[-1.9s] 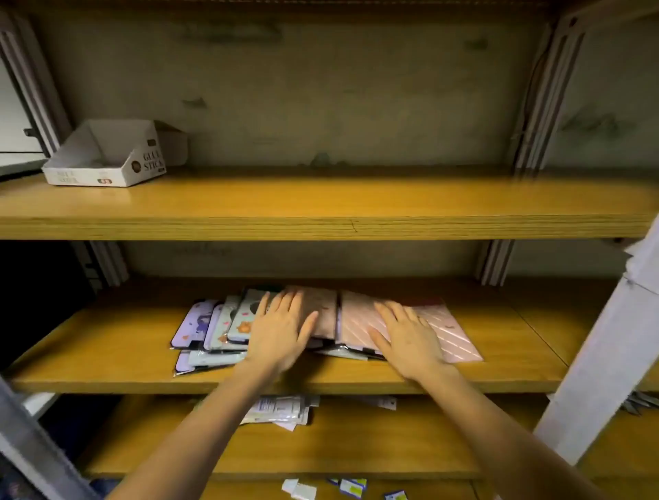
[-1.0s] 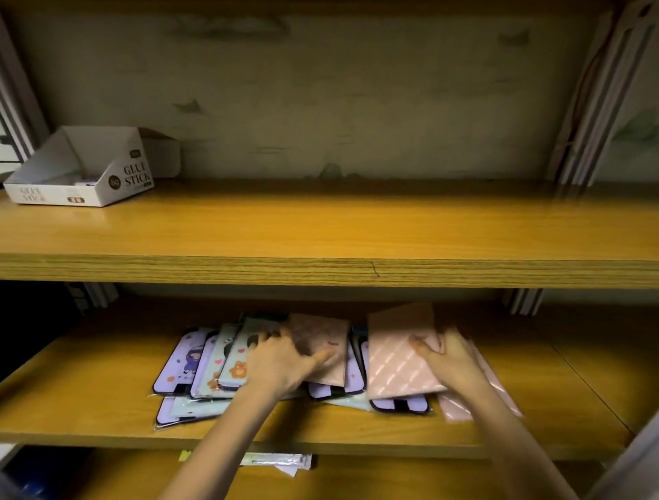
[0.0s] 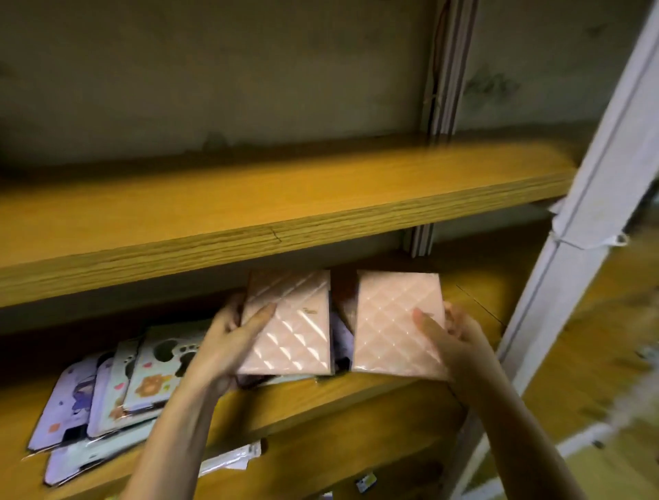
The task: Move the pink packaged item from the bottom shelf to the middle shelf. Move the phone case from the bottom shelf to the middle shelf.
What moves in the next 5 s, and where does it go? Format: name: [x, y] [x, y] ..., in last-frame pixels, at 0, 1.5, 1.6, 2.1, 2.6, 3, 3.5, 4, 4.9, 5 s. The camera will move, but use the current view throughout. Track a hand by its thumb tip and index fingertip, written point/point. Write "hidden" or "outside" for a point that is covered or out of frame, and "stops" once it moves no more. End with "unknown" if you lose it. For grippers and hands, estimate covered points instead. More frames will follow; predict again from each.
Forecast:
pink quilted packaged item: [287, 323] outside outside outside outside outside stops
pink quilted packaged item: [399, 324] outside outside outside outside outside outside stops
left hand: [274, 305]/[260, 286] outside outside outside outside outside outside outside outside outside
right hand: [411, 310]/[413, 306] outside outside outside outside outside outside outside outside outside

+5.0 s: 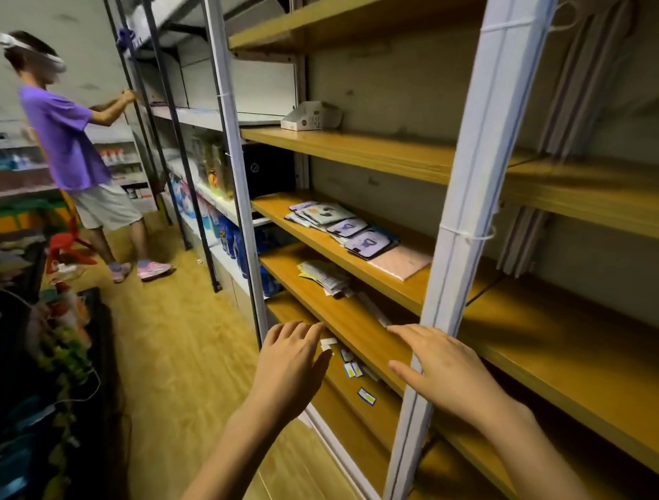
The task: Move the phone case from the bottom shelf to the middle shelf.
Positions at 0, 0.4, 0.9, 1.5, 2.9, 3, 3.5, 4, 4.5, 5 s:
purple cartoon phone case: [347, 227] [347, 227] [347, 227] [347, 227] [352, 233] [355, 239] [400, 318] [567, 405] outside outside
purple cartoon phone case: [368, 242] [368, 242] [368, 242] [368, 242] [349, 244] [349, 256] [407, 355] [628, 476] outside outside
left hand: [336, 343]/[330, 309] [316, 266]/[317, 248] [329, 227]/[330, 216] [328, 214]/[330, 215] [346, 226]/[360, 220] [349, 233]/[364, 225] [397, 311]/[412, 295] [567, 397]/[579, 372] outside outside
right hand: [382, 353]/[379, 311] [339, 270]/[346, 250] [349, 236]/[369, 236] [342, 231]/[381, 247] [356, 256]/[369, 262] [358, 270]/[371, 278] [433, 388]/[462, 409] outside outside outside

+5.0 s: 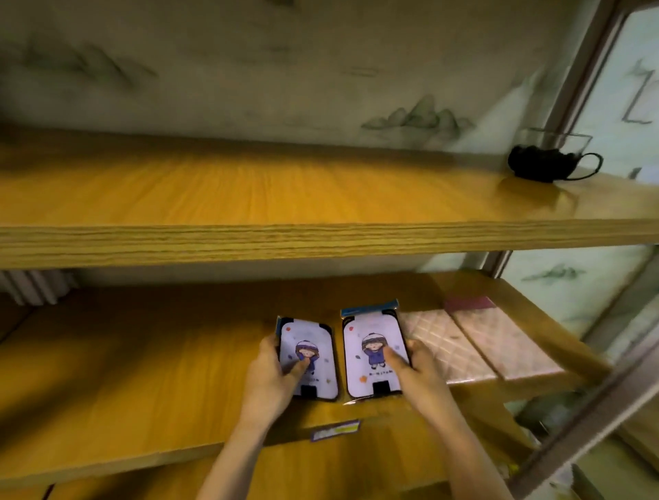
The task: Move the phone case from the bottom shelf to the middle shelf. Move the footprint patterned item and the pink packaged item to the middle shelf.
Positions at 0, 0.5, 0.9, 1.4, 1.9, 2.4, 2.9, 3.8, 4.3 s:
left hand: [308, 359]/[285, 333] [297, 362]/[273, 345] [242, 395]/[222, 381] outside unknown
right hand: [383, 345]/[384, 344] [373, 348]/[386, 320] [305, 356]/[295, 316] outside outside outside outside outside outside

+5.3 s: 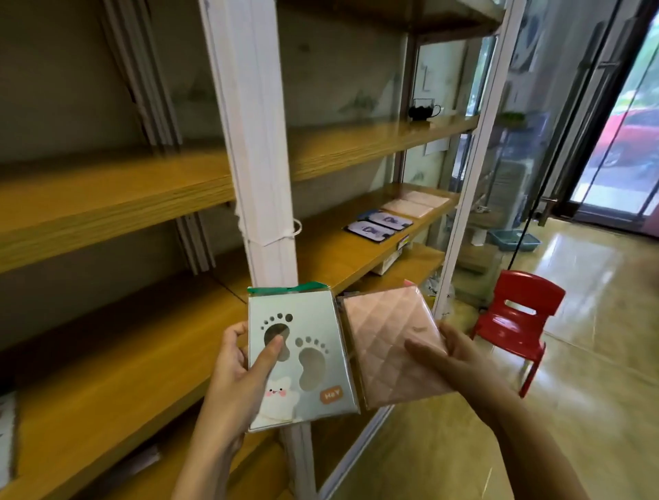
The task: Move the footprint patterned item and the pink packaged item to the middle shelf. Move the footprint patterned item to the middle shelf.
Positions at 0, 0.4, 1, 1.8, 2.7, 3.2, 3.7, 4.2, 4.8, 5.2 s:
pink quilted packaged item: [396, 345] [447, 304] [417, 255] [397, 219] [410, 206] stops
footprint packet with white bear: [299, 356] [370, 324] [339, 271] [334, 259] stops
left hand: [281, 333]/[264, 317] [362, 308]/[348, 300] [339, 255]/[322, 254] [355, 230]/[339, 223] [408, 203]/[393, 199] [406, 221]/[388, 219] [394, 305]/[371, 312] [324, 452]/[272, 476] outside outside
right hand: [407, 342]/[411, 325] [464, 302]/[457, 293] [424, 246]/[421, 244] [406, 209]/[400, 208] [417, 191]/[411, 189] [413, 207]/[395, 205] [398, 286]/[373, 286] [302, 398]/[261, 400] [13, 469]/outside outside

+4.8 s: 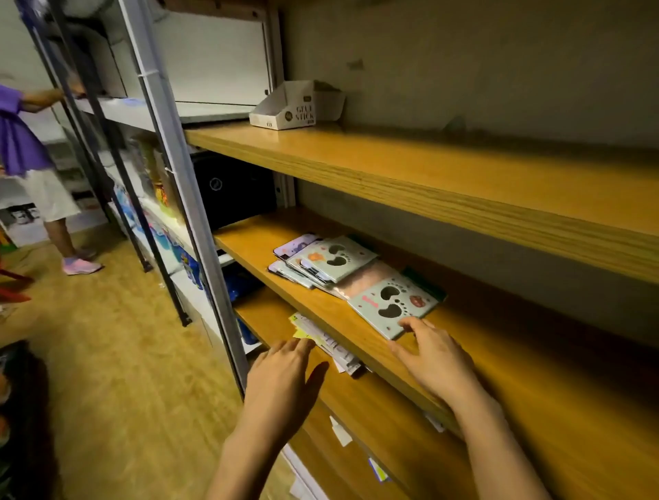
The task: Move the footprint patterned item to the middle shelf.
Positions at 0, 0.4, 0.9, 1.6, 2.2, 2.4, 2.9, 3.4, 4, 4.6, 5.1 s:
footprint packet with heart and orange bear: [337, 257] [337, 257] [337, 254] [320, 239] [325, 252] [346, 266] [484, 419] outside outside outside outside
footprint packet with red bear: [395, 302] [395, 302] [395, 302] [387, 293] [385, 301] [400, 316] outside hidden hidden outside outside
left hand: [333, 353]/[321, 325] [339, 268]/[316, 259] [346, 275]/[325, 235] [309, 235]/[305, 225] [310, 247]/[305, 236] [327, 256]/[329, 244] [443, 399]/[457, 368] outside outside outside outside
right hand: [387, 335]/[394, 313] [388, 308]/[402, 291] [378, 296]/[403, 292] [352, 282]/[423, 298] [384, 297]/[420, 302] [409, 317]/[438, 317] outside unknown

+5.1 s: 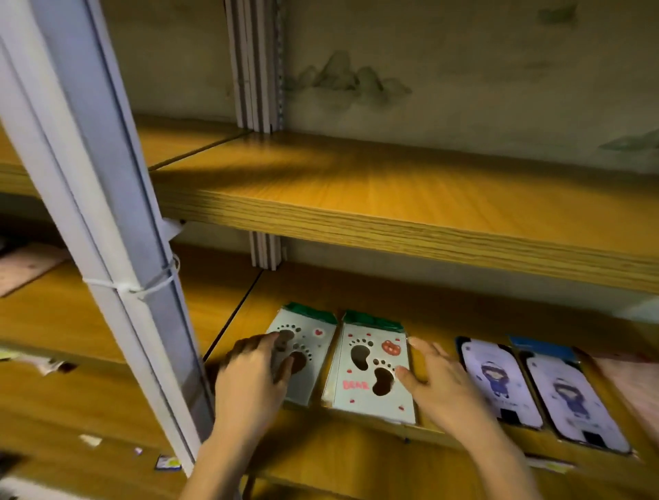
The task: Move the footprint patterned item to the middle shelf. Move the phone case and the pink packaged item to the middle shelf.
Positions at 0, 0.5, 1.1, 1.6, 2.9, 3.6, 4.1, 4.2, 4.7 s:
pink quilted packaged item: [26, 266] [26, 266] [26, 266] [26, 266] [26, 266] [16, 273] [7, 268] [9, 269] outside
left hand: [293, 356]/[284, 328] [164, 438]/[145, 408] outside outside outside outside outside outside outside
right hand: [391, 364]/[402, 328] [223, 429]/[206, 386] outside outside outside outside/[34, 271] outside/[26, 276] outside/[21, 276] outside

